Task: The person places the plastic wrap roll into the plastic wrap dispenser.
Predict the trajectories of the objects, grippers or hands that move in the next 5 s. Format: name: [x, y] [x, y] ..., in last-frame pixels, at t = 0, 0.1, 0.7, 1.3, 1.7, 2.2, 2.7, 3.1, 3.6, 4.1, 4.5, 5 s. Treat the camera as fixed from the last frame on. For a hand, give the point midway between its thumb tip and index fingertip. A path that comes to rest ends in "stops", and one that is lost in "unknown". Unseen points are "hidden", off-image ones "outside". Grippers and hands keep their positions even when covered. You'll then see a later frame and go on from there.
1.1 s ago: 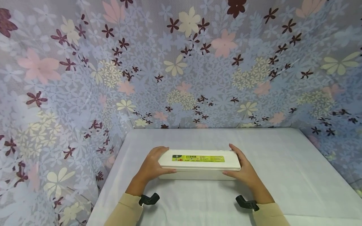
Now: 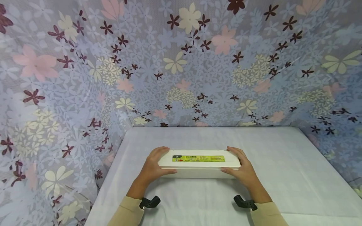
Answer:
left hand: [178, 160] [177, 160] [179, 161] [173, 157] [169, 156] stops
right hand: [228, 157] [228, 157] [228, 159] [233, 158] stops

